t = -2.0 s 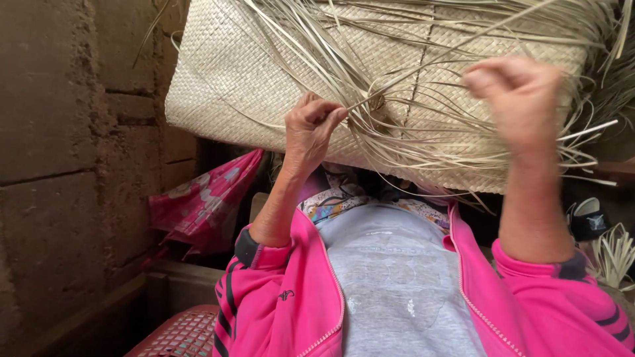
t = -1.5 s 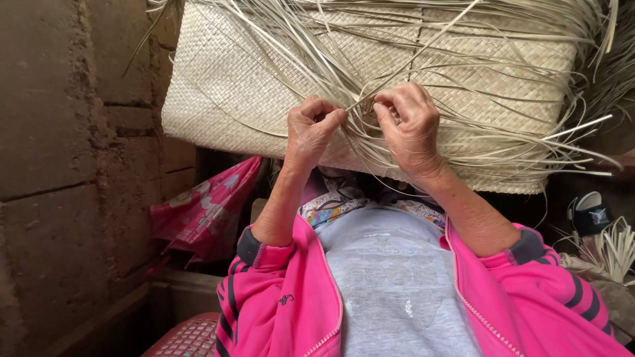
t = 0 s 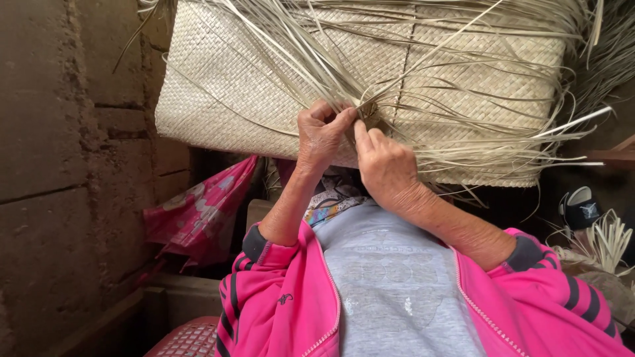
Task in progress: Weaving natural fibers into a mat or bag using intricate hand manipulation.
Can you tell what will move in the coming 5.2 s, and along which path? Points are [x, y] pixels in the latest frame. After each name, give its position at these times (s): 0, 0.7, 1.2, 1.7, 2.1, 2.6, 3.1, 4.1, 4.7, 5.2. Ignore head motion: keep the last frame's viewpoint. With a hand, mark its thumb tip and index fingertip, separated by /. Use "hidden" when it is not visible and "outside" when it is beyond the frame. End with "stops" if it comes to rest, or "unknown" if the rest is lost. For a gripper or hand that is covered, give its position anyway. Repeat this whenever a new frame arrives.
single pale fiber strip: [432, 52] [434, 45] [424, 46] [396, 49] [437, 52] [471, 66] [481, 68] hidden hidden hidden
left hand: [356, 110]/[352, 112] [355, 112]/[345, 118] [355, 116]/[349, 118] [354, 117]/[347, 112] [353, 119]/[349, 112] [343, 120]/[336, 130] [340, 118]/[334, 127] [339, 115]/[338, 117] [351, 117]/[342, 115] [353, 116]/[346, 114]
right hand: [359, 145]/[356, 125] [376, 119]/[372, 110] [364, 115]/[361, 106] [359, 120]/[360, 108] [363, 115]/[364, 110] [589, 20]/[587, 21] [630, 10]/[633, 22] outside [363, 109]/[363, 110] [370, 109]/[371, 112]

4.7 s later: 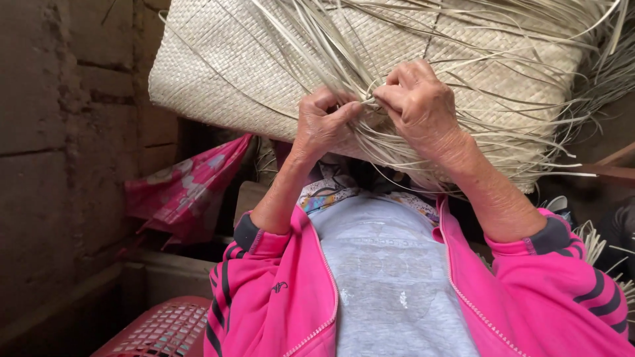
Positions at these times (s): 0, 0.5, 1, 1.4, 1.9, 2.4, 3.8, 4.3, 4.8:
small woven piece with long loose fibers: [369, 103] [370, 102] [366, 99] [363, 102] [364, 105] [365, 106] [357, 105] stops
left hand: [363, 104]/[355, 101] [366, 103]/[358, 101] [357, 98]/[352, 101] [349, 110]/[347, 111] [350, 110]/[348, 109] [349, 111]/[348, 113] [353, 109]/[357, 109] stops
right hand: [377, 97]/[377, 98] [384, 98]/[384, 102] [367, 108]/[361, 98] [366, 107]/[363, 98] [363, 145]/[354, 123] [388, 135]/[396, 96] [345, 106]/[354, 99] [354, 109]/[354, 105] [357, 102]/[356, 102]

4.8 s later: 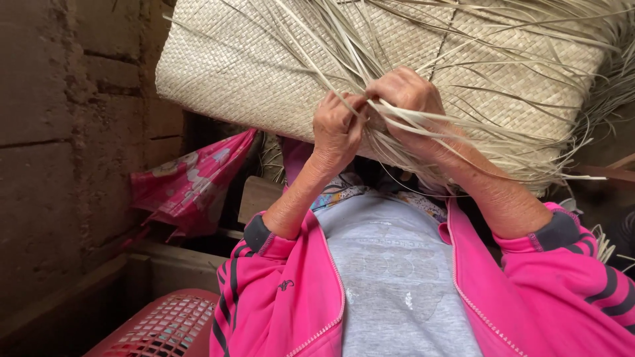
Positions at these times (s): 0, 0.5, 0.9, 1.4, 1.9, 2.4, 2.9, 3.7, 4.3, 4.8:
small woven piece with long loose fibers: [369, 103] [375, 104] [371, 101] [385, 103] [374, 109] [373, 108] [379, 109] [386, 102] [377, 101] [388, 94]
left hand: [367, 105]/[368, 105] [373, 105]/[374, 102] [375, 108]/[371, 107] [379, 106]/[378, 103] [378, 106]/[376, 104] [383, 109]/[378, 107] [386, 108]/[390, 109] [392, 103]/[382, 116] [374, 105]/[376, 106] [375, 98]/[371, 100]
right hand: [369, 99]/[368, 99] [374, 122]/[373, 114] [383, 103]/[371, 93] [403, 108]/[396, 93] [377, 114]/[376, 112] [376, 110]/[374, 106] [382, 128]/[385, 130] [391, 101]/[404, 100] [376, 143]/[381, 142] [429, 110]/[432, 114]

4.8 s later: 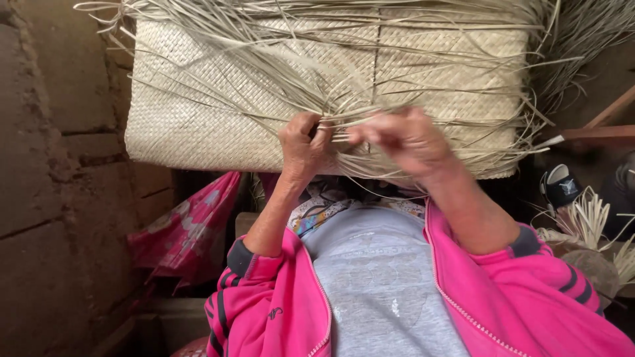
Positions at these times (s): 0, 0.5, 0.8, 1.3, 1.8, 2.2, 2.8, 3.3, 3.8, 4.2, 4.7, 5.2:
small woven piece with long loose fibers: [333, 117] [330, 123] [329, 120] [335, 120] [325, 133] [329, 132] stops
single pale fiber strip: hidden hidden hidden hidden hidden hidden hidden hidden hidden hidden [403, 8] [334, 110]
left hand: [327, 121]/[325, 123] [323, 122]/[318, 119] [314, 125]/[316, 114] [206, 99]/[189, 92] [315, 138]/[309, 144] [318, 139]/[309, 145] [316, 139]/[310, 148] [316, 138]/[309, 148] [315, 138]/[309, 147] [315, 137]/[309, 147] [314, 138]/[308, 148] [323, 168]/[339, 142]
right hand: [369, 126]/[372, 129] [380, 177]/[378, 174] [343, 160]/[360, 165] [341, 157]/[354, 163] [322, 131]/[332, 115] [396, 55]/[390, 50] [389, 48]/[391, 51] [390, 26]/[389, 31] [385, 17]/[389, 23] [394, 20]/[393, 29] [398, 16]/[395, 17] [340, 180]/[337, 180]

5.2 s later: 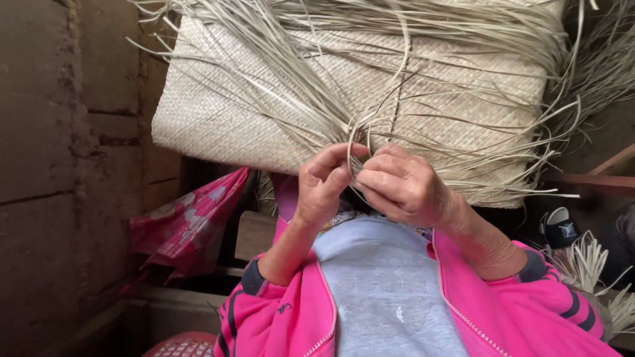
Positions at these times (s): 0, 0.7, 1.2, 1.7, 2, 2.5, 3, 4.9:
single pale fiber strip: [363, 115] [386, 172] [370, 171] [337, 142] [351, 159] [326, 161] [179, 156] [359, 172]
left hand: [346, 168]/[361, 147] [369, 182]/[384, 168] [327, 143]/[326, 138] [183, 93]/[183, 95] [327, 167]/[327, 162] [313, 157]/[309, 157] [130, 134]/[137, 137] [349, 168]/[349, 148]
right hand: [361, 182]/[358, 181] [381, 180]/[383, 186] [395, 181]/[393, 185] [476, 190]/[484, 199] [397, 152]/[396, 155] [352, 146]/[350, 155] [486, 107]/[478, 108] [369, 172]/[375, 175]

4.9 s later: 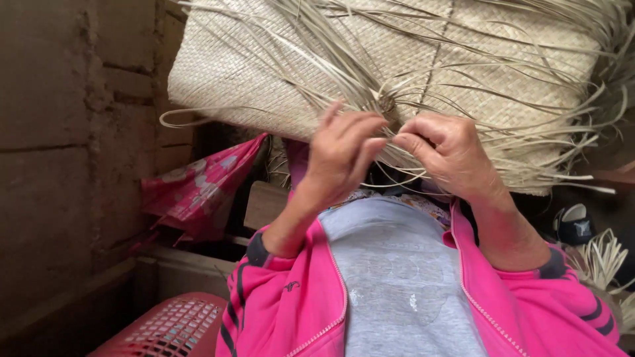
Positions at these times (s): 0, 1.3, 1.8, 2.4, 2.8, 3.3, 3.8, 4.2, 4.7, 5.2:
single pale fiber strip: [385, 139] [416, 112] [415, 119] [407, 127] [458, 105] [415, 44] [431, 66] [430, 52] [440, 55] [447, 56]
left hand: [375, 134]/[378, 111] [407, 117]/[412, 103] [406, 121]/[412, 111] [343, 100]/[350, 106] [279, 93]/[285, 102] [345, 103]/[344, 105] [362, 113]/[362, 111] [364, 102]/[355, 98] [367, 99]/[352, 113] [374, 99]/[358, 114]
right hand: [395, 141]/[400, 145] [427, 113]/[423, 113] [418, 122]/[415, 125] [457, 149]/[456, 160] outside [377, 102]/[385, 97] [398, 124]/[402, 137] [404, 93]/[402, 92] [390, 97]/[396, 84] [374, 144]/[377, 113]

